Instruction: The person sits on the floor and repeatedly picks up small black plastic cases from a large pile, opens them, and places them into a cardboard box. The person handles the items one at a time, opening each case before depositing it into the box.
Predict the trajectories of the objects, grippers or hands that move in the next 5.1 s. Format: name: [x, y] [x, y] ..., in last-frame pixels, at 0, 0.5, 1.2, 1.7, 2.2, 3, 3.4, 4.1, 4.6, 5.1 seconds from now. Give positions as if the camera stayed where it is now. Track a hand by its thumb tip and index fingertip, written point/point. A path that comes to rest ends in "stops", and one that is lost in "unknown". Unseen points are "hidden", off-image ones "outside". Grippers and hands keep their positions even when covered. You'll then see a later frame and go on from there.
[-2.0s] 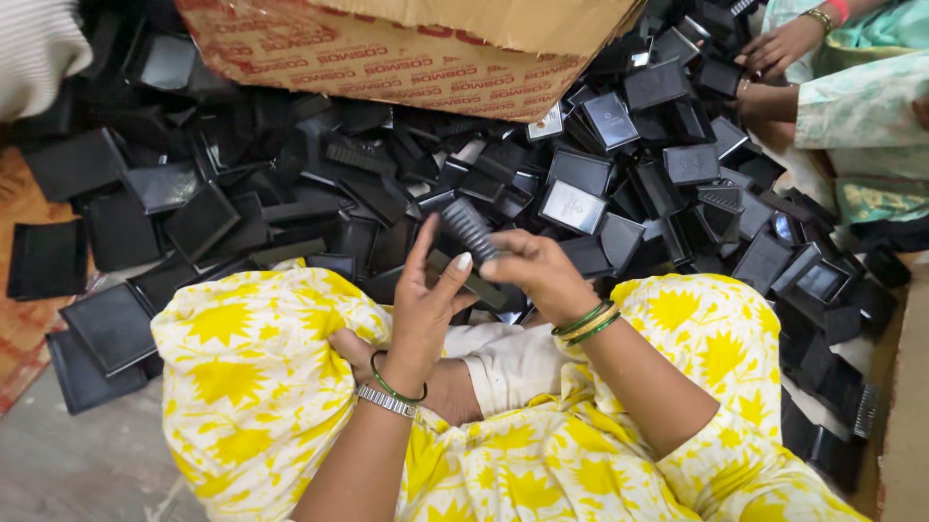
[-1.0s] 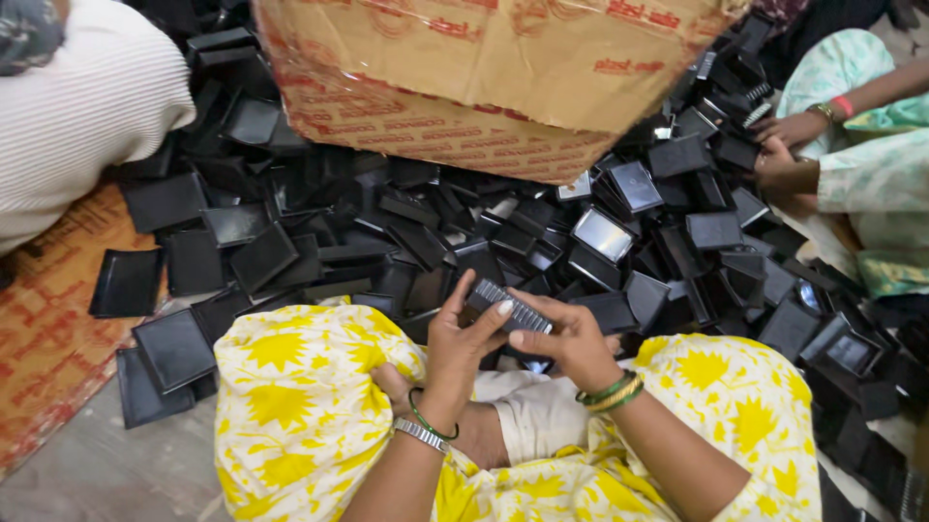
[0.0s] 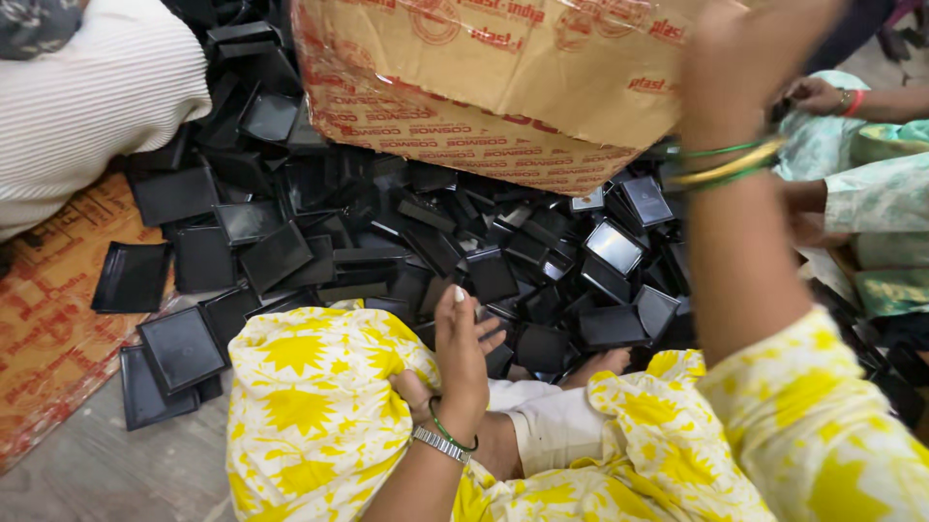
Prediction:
black plastic case half: hidden hidden hidden [556, 293] [556, 293] [507, 306] [501, 316] [485, 327] [432, 302] [497, 301]
black plastic case half: hidden hidden hidden hidden hidden [456, 271] [456, 271] [456, 271] [485, 297] [526, 276]
left hand: [459, 298]/[459, 286] [443, 309]/[447, 301] [446, 311]/[455, 309] [439, 320]/[446, 316] [435, 322]/[439, 318] [435, 332]/[439, 326] [440, 335]/[443, 326] [441, 322]/[431, 307] [447, 307]/[434, 298] [466, 293]/[454, 269]
right hand: outside [426, 278]/[429, 231] [543, 301]/[542, 294] [546, 288]/[549, 281] [536, 288]/[538, 277] [504, 300]/[504, 294] [491, 309]/[490, 299] [488, 318]/[485, 311] [507, 291]/[504, 287] [541, 279]/[535, 276]

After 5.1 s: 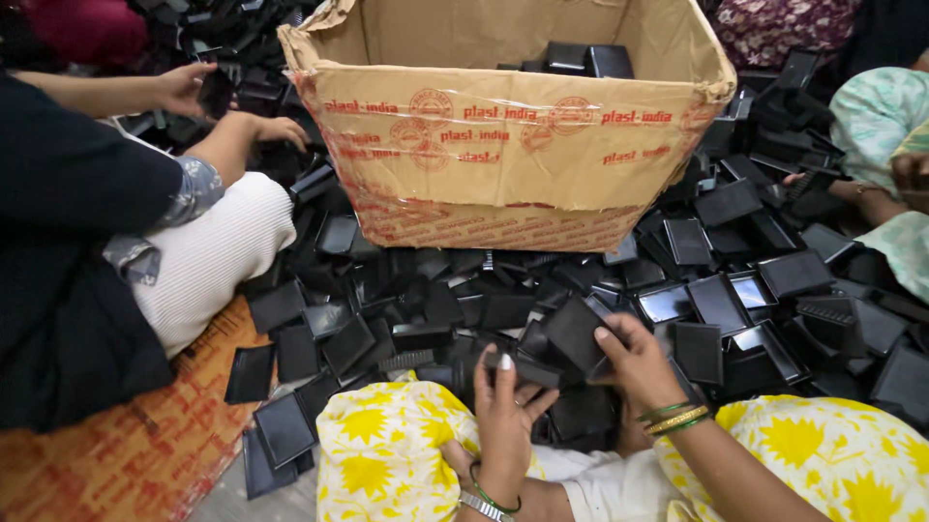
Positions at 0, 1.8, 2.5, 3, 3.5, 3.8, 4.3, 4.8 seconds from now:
black ribbed plastic case: hidden hidden [602, 291] [588, 382] [597, 370] [568, 404] [578, 378] hidden
black plastic case lid: hidden hidden hidden [556, 403] [535, 390] hidden hidden hidden
left hand: [509, 362]/[500, 339] [510, 372]/[524, 365] [534, 381]/[541, 378] [529, 377]/[572, 383] [530, 388]/[516, 355] [566, 406]/[548, 359] [561, 398]/[560, 395] [503, 371]/[515, 368]
right hand: [590, 338]/[585, 335] [608, 174]/[612, 178] [603, 305]/[612, 275] [591, 367]/[585, 341] [596, 384]/[579, 357] [579, 400]/[565, 388] [598, 377]/[592, 335] [588, 236]/[587, 238]

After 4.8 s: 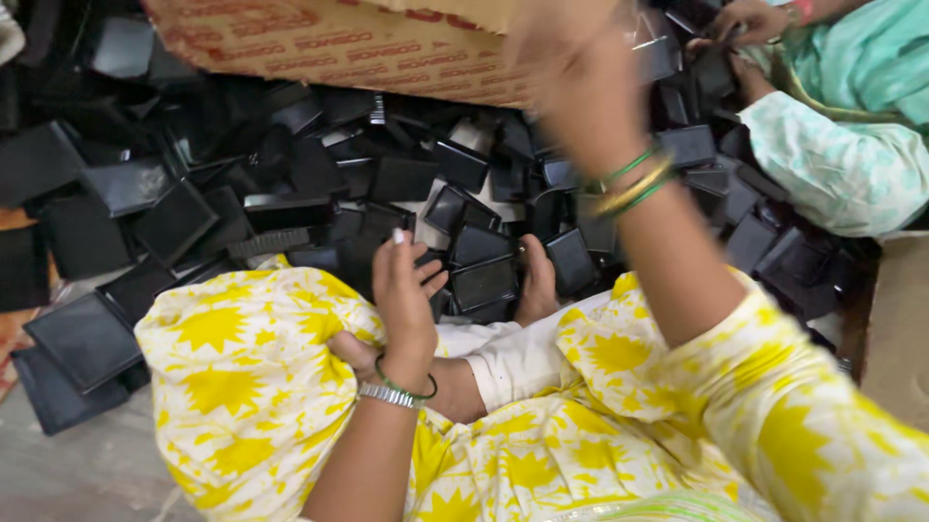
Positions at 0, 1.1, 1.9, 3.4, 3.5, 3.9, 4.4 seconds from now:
black plastic case: hidden [444, 172] [402, 256] [467, 279] [460, 279] [437, 159] hidden
left hand: [398, 242]/[411, 238] [376, 250]/[371, 241] [406, 250]/[400, 238] [457, 283]/[445, 244] [455, 279]/[452, 251] [325, 189]/[329, 170] [498, 355]/[487, 331]
right hand: [516, 63]/[516, 66] [431, 218]/[438, 159] [449, 217]/[461, 214] [477, 271]/[463, 252] [476, 278]/[461, 263] [465, 159]/[456, 120] [576, 52]/[578, 28]

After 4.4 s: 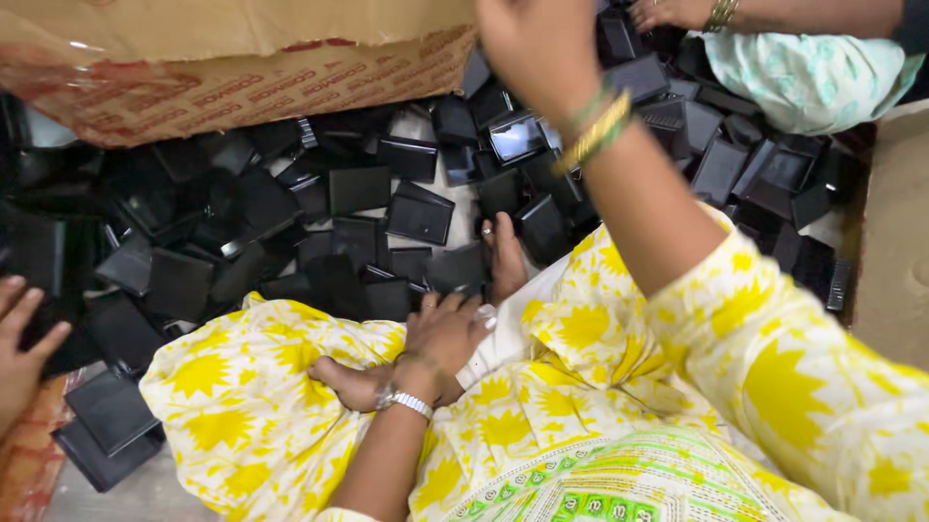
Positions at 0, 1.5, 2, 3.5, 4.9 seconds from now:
black plastic case half: [456, 270] [415, 276] [422, 276] hidden hidden
black plastic case half: hidden [507, 151] [460, 273] hidden hidden
left hand: [488, 327]/[476, 306] [379, 265]/[391, 242] [411, 271]/[397, 236] [383, 270]/[385, 255] [382, 270]/[398, 247]
right hand: [461, 29]/[456, 2] [483, 198]/[488, 189] [449, 232]/[439, 228] unknown

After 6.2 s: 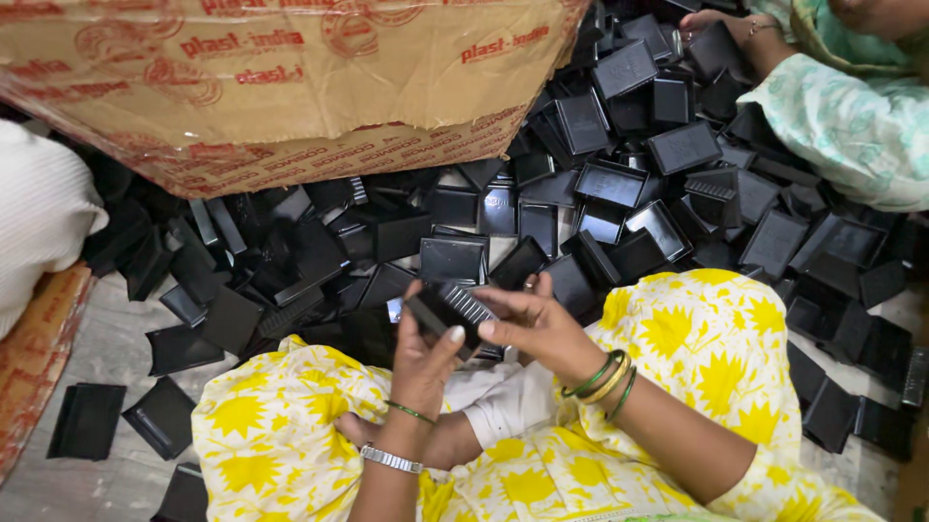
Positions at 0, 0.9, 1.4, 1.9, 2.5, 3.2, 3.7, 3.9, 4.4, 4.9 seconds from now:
black plastic case: hidden hidden [454, 259] [455, 256] [392, 318] [450, 300] [446, 300] [451, 302] [467, 321] hidden
left hand: [456, 330]/[420, 281] [461, 336]/[460, 308] [423, 307]/[428, 292] [446, 307]/[451, 298] [419, 315]/[388, 285] [419, 304]/[401, 277] [459, 316]/[427, 272] [457, 317]/[432, 277] [448, 318]/[449, 293] [421, 307]/[434, 296]
right hand: [486, 331]/[474, 293] [478, 346]/[474, 298] [654, 31]/outside [464, 249]/[465, 223] [420, 299]/[413, 285] [476, 284]/[469, 261] [469, 327]/[459, 289] [468, 329]/[461, 286] [463, 320]/[455, 270] [579, 5]/[603, 4]

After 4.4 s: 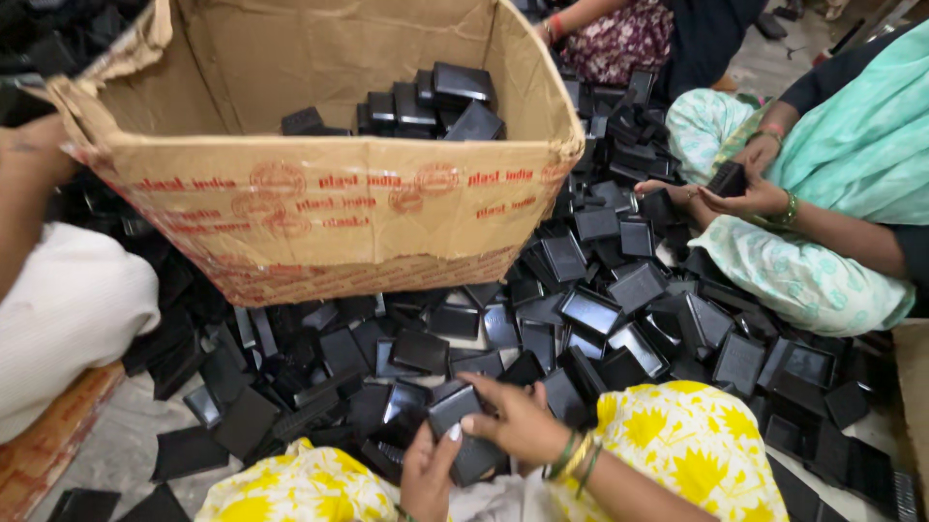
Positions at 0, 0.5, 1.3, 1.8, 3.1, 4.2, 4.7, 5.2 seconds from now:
glossy black plastic case: hidden hidden [466, 361] [416, 439] hidden [458, 423] hidden hidden
left hand: [447, 430]/[448, 406] [422, 418]/[433, 408] [438, 439]/[443, 429] [391, 434]/[418, 418] [451, 406]/[450, 389] [429, 412]/[446, 401] [429, 415]/[445, 410] [448, 427]/[453, 413]
right hand: [463, 428]/[456, 381] [554, 189]/[570, 190] [486, 378]/[487, 360] [460, 387]/[459, 376] [520, 358]/[526, 291] [468, 429]/[465, 374] [576, 197]/[577, 191] [517, 341]/[517, 323]

